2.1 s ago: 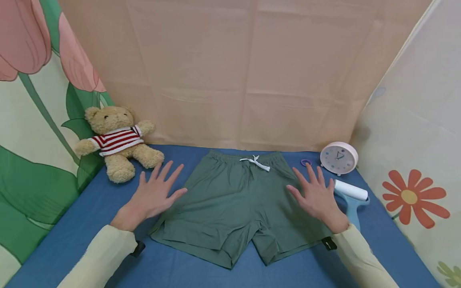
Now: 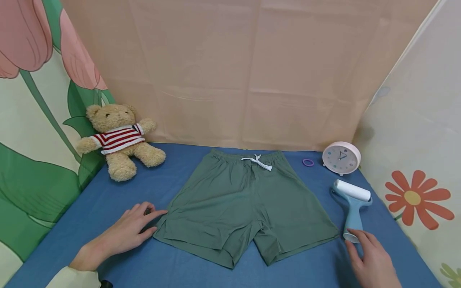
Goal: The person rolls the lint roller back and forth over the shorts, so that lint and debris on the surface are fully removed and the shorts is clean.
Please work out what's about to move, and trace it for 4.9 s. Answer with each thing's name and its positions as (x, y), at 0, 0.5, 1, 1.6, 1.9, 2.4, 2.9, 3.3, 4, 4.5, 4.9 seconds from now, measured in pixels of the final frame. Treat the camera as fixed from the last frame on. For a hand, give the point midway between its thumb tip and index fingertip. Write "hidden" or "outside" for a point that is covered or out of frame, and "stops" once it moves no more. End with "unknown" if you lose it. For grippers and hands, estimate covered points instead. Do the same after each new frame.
blue lint roller with white roll: (354, 203) (354, 203) (354, 203) (354, 203) (354, 203) (355, 204) (355, 202) (342, 195) (295, 197) (239, 208) (205, 214)
right hand: (343, 235) (354, 241) (349, 235) (348, 221) (348, 222) (346, 229) (351, 229) (346, 222) (305, 219) (255, 223) (222, 225)

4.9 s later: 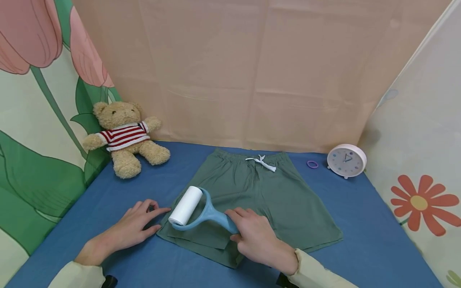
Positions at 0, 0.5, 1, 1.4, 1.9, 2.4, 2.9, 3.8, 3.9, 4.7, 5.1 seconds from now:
blue lint roller with white roll: (209, 213) (192, 217) (194, 217) (194, 218) (202, 220) (216, 222) (232, 226) (260, 230) (264, 230) (285, 229) (294, 227)
right hand: (226, 225) (209, 226) (212, 221) (212, 223) (220, 224) (235, 225) (249, 228) (276, 233) (280, 232) (299, 230) (307, 229)

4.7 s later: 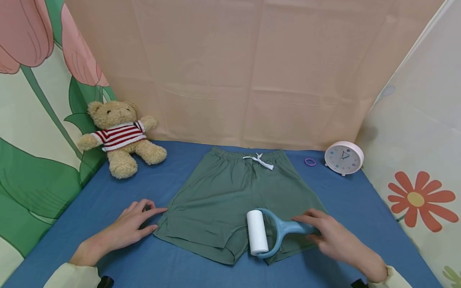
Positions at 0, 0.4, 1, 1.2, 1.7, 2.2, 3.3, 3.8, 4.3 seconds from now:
blue lint roller with white roll: (282, 227) (291, 226) (308, 224) (314, 223) (328, 222) (344, 220) (362, 214) (328, 194) (269, 187)
right hand: (296, 229) (304, 227) (320, 225) (326, 225) (341, 223) (360, 223) (382, 220) (344, 205) (284, 196)

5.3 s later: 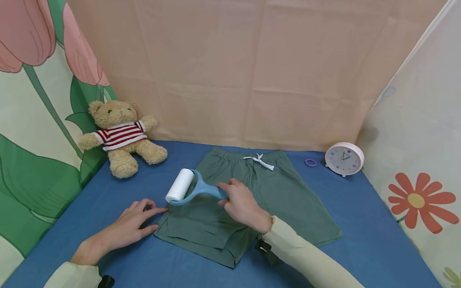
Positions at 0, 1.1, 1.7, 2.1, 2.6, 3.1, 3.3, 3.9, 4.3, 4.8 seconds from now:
blue lint roller with white roll: (201, 187) (204, 193) (214, 193) (223, 195) (236, 195) (248, 195) (252, 195) (266, 195) (276, 196) (289, 195)
right hand: (214, 194) (217, 198) (227, 198) (237, 200) (250, 200) (262, 200) (268, 199) (282, 199) (293, 199) (304, 198)

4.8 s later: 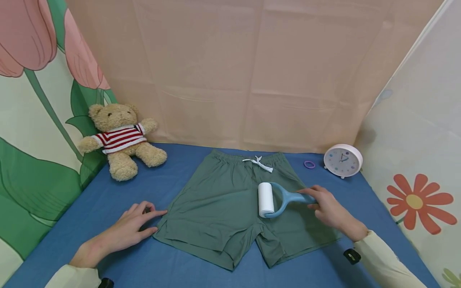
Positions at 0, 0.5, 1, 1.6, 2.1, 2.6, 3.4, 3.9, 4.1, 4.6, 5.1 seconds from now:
blue lint roller with white roll: (287, 197) (301, 197) (314, 197) (329, 199) (341, 201) (354, 199) (309, 176) (257, 172) (242, 170) (216, 173) (208, 175)
right hand: (303, 200) (314, 200) (329, 202) (345, 205) (357, 208) (373, 208) (324, 186) (272, 178) (257, 176) (229, 179) (220, 180)

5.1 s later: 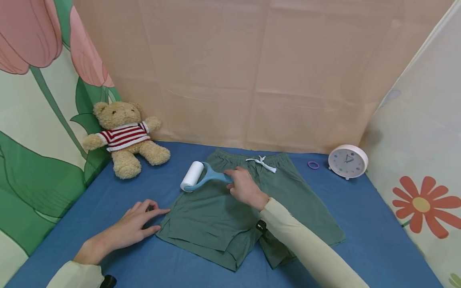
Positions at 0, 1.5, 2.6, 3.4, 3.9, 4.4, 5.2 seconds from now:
blue lint roller with white roll: (211, 174) (236, 181) (269, 183) (289, 184) (305, 186) (320, 188) (343, 190)
right hand: (223, 179) (249, 184) (285, 186) (305, 187) (320, 189) (335, 193) (358, 200)

